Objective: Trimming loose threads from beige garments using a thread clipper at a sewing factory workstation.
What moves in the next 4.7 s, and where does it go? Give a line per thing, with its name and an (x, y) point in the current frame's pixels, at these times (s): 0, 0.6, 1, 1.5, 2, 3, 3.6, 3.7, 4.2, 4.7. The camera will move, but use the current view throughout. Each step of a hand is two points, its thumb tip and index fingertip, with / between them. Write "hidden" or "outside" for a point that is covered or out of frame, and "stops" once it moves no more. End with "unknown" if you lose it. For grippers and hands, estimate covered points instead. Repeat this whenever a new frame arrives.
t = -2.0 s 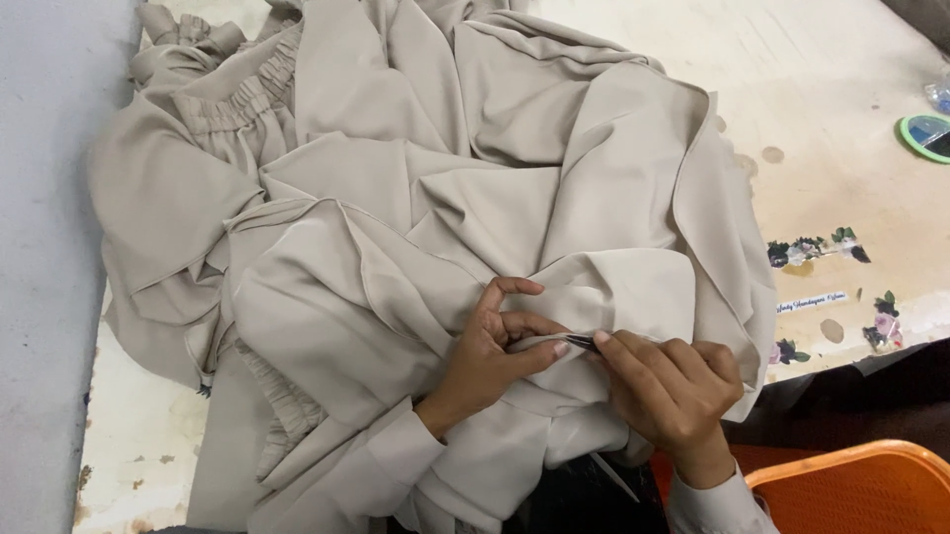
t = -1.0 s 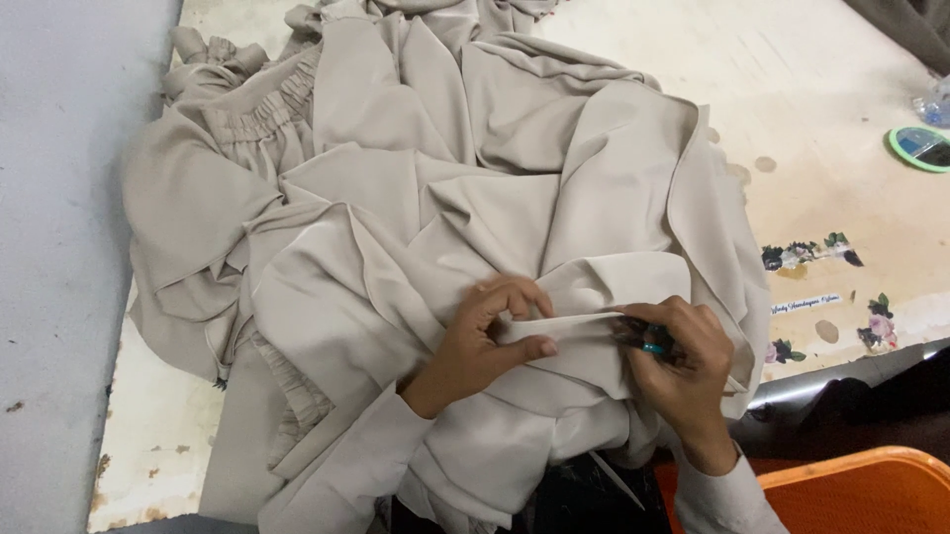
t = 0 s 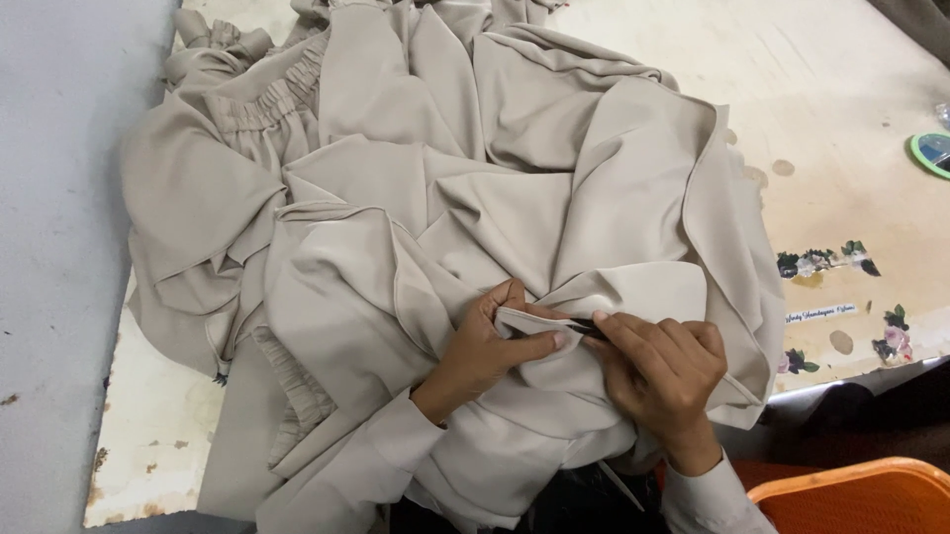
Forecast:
black and teal thread clipper: (594, 331) (616, 334) (696, 345) (657, 335) (604, 330) (593, 335) (733, 292) (731, 287) (659, 225) (717, 161)
beige garment with elastic waistband: (490, 363) (495, 373) (502, 373) (515, 368) (510, 376) (505, 395) (509, 369) (513, 364) (494, 368) (499, 341)
left hand: (565, 339)/(509, 326) (556, 333)/(541, 277) (556, 328)/(505, 332) (547, 310)/(510, 303) (558, 328)/(538, 311) (548, 327)/(558, 303) (483, 276)/(467, 279) (477, 262)/(467, 269) (454, 286)/(442, 279) (372, 345)/(369, 342)
right hand: (593, 329)/(598, 314) (606, 329)/(614, 310) (653, 330)/(650, 322) (629, 337)/(649, 314) (605, 333)/(606, 313) (596, 338)/(598, 326) (701, 268)/(707, 276) (702, 260)/(710, 266) (627, 195)/(619, 189) (684, 143)/(691, 131)

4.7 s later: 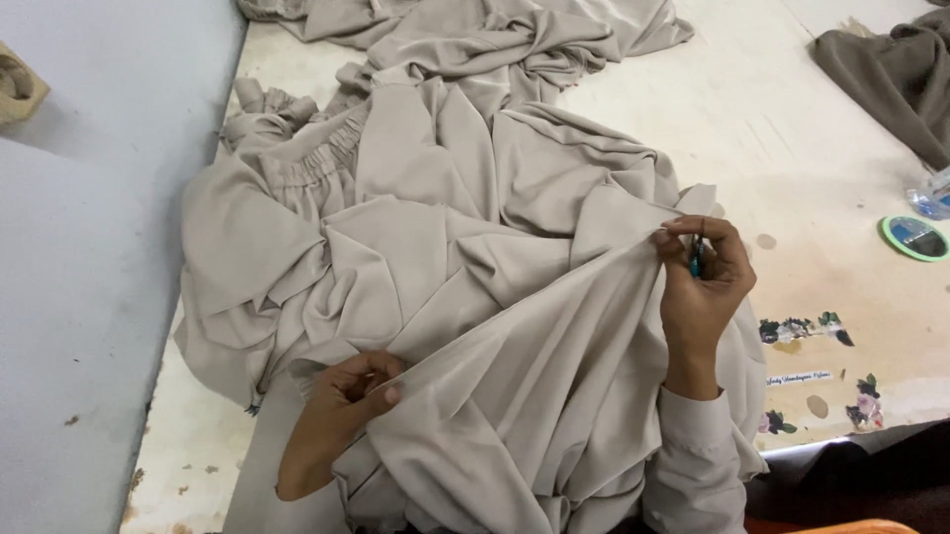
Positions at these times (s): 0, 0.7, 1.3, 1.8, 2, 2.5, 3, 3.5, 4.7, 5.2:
black and teal thread clipper: (696, 255) (622, 240) (748, 206) (697, 208) (801, 221) (668, 327) (710, 298) (605, 315) (643, 272) (678, 290)
beige garment with elastic waistband: (512, 393) (508, 378) (547, 396) (493, 283) (503, 277) (533, 380) (530, 370) (527, 364) (540, 371) (575, 323)
left hand: (403, 390)/(400, 386) (544, 448)/(548, 449) (569, 467)/(546, 469) (415, 155)/(403, 147) (425, 99)/(408, 92) (550, 328)/(551, 317) (451, 359)/(447, 364) (521, 354)/(523, 350) (504, 349)/(511, 314) (456, 360)/(453, 314)
right hand: (670, 237)/(674, 231) (614, 235)/(594, 226) (747, 168)/(739, 180) (643, 181)/(656, 184) (784, 198)/(794, 197) (606, 331)/(616, 265) (676, 264)/(675, 296) (572, 321)/(555, 304) (609, 269)/(594, 255) unknown

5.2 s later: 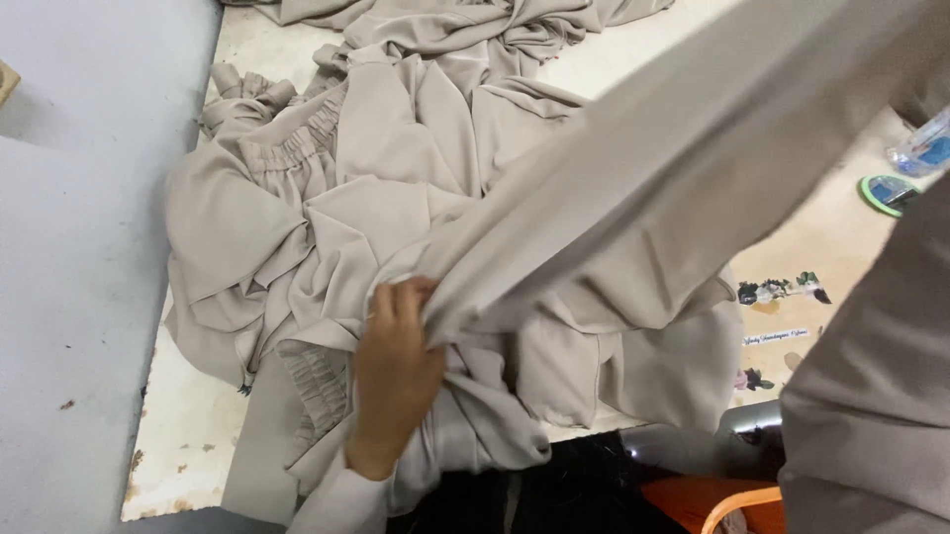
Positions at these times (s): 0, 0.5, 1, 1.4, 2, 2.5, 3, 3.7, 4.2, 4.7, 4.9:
black and teal thread clipper: (639, 246) (676, 264) (707, 279) (751, 297) (716, 325) (829, 336) (689, 310) (792, 303) (732, 301) (859, 301) (772, 275)
beige garment with elastic waistband: (549, 289) (502, 204) (470, 284) (487, 308) (457, 288) (489, 302) (478, 290) (483, 293) stops
left hand: (434, 331)/(429, 286) outside (641, 298)/(626, 241) (425, 238)/(433, 221) (574, 277)/(585, 265) (537, 260)/(543, 266) (540, 300)/(560, 287) (471, 239)/(472, 256) (530, 315)/(535, 296) (478, 292)/(476, 301) (517, 291)/(523, 293)

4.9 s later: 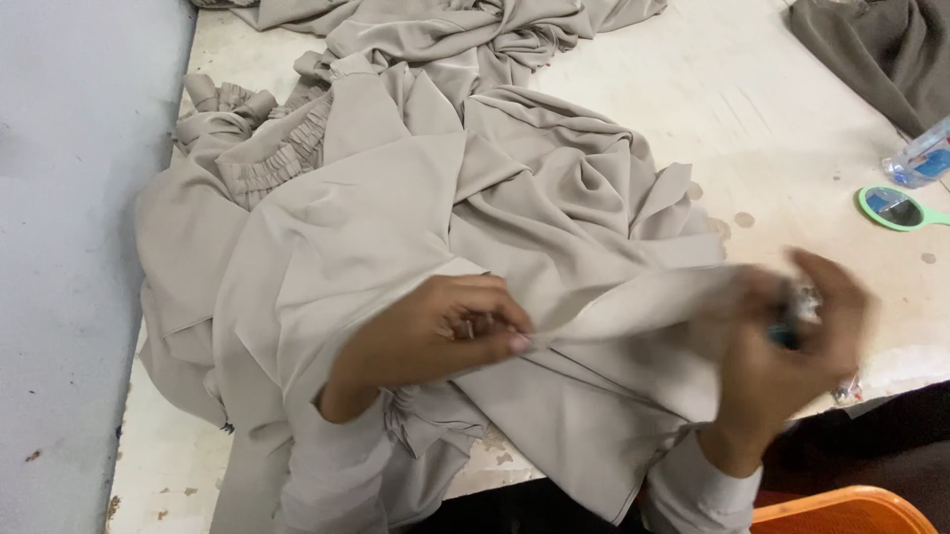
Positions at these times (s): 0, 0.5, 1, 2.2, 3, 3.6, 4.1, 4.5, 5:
black and teal thread clipper: (793, 317) (795, 342) (893, 323) (665, 345) (598, 335) (653, 404) (669, 338) (679, 294) (528, 219)
beige garment with elastic waistband: (490, 341) (485, 345) (477, 329) (474, 327) (485, 304) (478, 302) (488, 313) (481, 324) (475, 306)
left hand: (526, 346)/(531, 344) (501, 371)/(482, 360) (423, 333)/(430, 334) (500, 305)/(520, 305) (547, 333)/(520, 291) (532, 309)/(513, 273) (474, 319)/(430, 244) (465, 324)/(444, 252) (424, 262)/(427, 232)
right hand: (767, 287)/(780, 259) (757, 280)/(759, 293) (886, 271)/(878, 268) (613, 322)/(617, 329) (591, 329)/(601, 313) (581, 345)/(612, 337) (851, 262)/(844, 292) (621, 268)/(642, 245) (508, 232)/(510, 204)

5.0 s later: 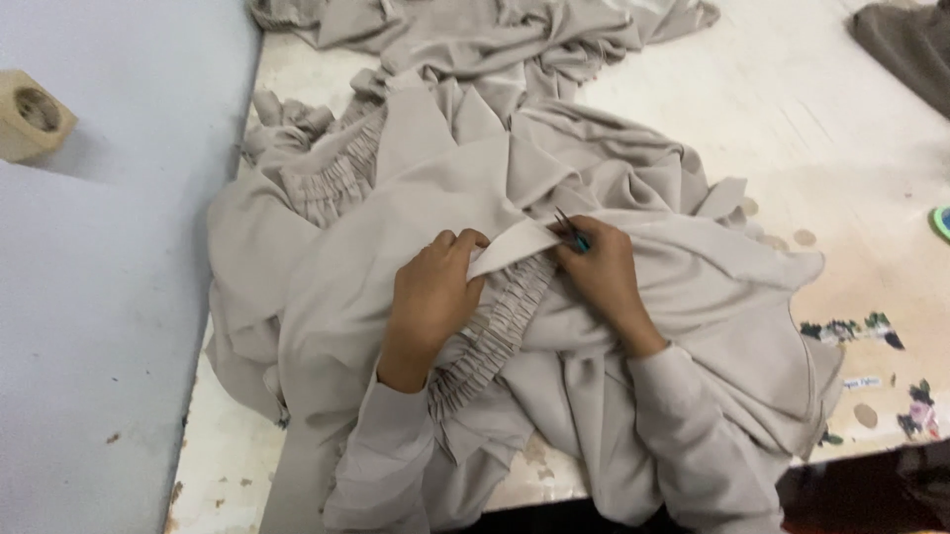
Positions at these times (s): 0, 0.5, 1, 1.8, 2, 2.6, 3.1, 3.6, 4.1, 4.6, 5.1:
black and teal thread clipper: (574, 234) (626, 305) (657, 394) (642, 329) (624, 332) (612, 341) (595, 337) (605, 344) (634, 351) (657, 354) (670, 337)
beige garment with elastic waistband: (520, 319) (533, 300) (528, 294) (542, 314) (541, 316) (527, 313) (524, 316) (527, 316) (538, 326) (538, 327) (547, 331)
left hand: (472, 274)/(475, 245) (577, 291)/(558, 238) (532, 255)/(533, 211) (569, 275)/(575, 243) (566, 277)/(573, 245) (569, 284)/(553, 289) (570, 290)/(519, 312) (575, 296)/(527, 313) (544, 284)/(534, 289) (585, 300)/(587, 320) (577, 293)/(591, 309)
right hand: (554, 247)/(557, 220) (600, 258)/(606, 262) (583, 382)/(612, 356) (622, 324)/(632, 310) (614, 329)/(624, 317) (604, 340)/(613, 324) (597, 338)/(610, 326) (599, 343)/(607, 329) (620, 342)/(604, 309) (645, 341)/(635, 325) (649, 343)/(660, 319)

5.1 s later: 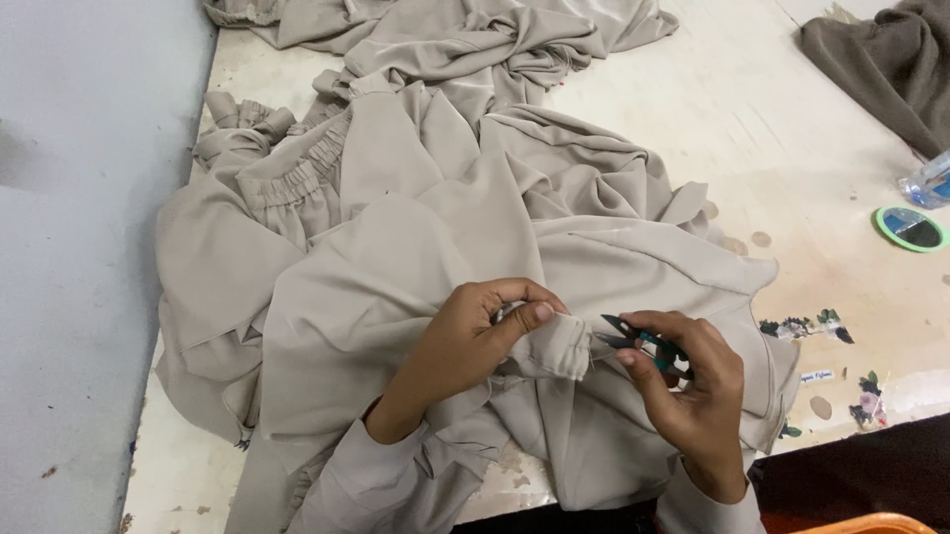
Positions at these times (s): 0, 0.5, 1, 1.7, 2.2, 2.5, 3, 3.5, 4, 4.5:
black and teal thread clipper: (641, 343) (617, 355) (608, 361) (594, 372) (630, 382) (654, 389) (593, 393) (660, 375) (840, 313) (731, 334)
beige garment with elastic waistband: (520, 341) (515, 346) (511, 343) (514, 335) (513, 337) (512, 338) (516, 341) (514, 348) (528, 355) (537, 349)
left hand: (550, 302)/(563, 317) (553, 310)/(559, 326) (556, 314)/(560, 334) (551, 306)/(556, 322) (547, 301)/(555, 316) (558, 310)/(565, 320) (546, 302)/(545, 312) (565, 361)/(563, 317) (461, 306)/(467, 324) (497, 279)/(491, 243)
right hand: (621, 349)/(632, 325) (604, 357)/(613, 342) (595, 369)/(602, 344) (593, 377)/(598, 361) (609, 394)/(579, 386) (620, 399)/(637, 331) (536, 390)/(561, 383) (629, 401)/(631, 333) (776, 285)/(777, 315) (690, 322)/(681, 335)

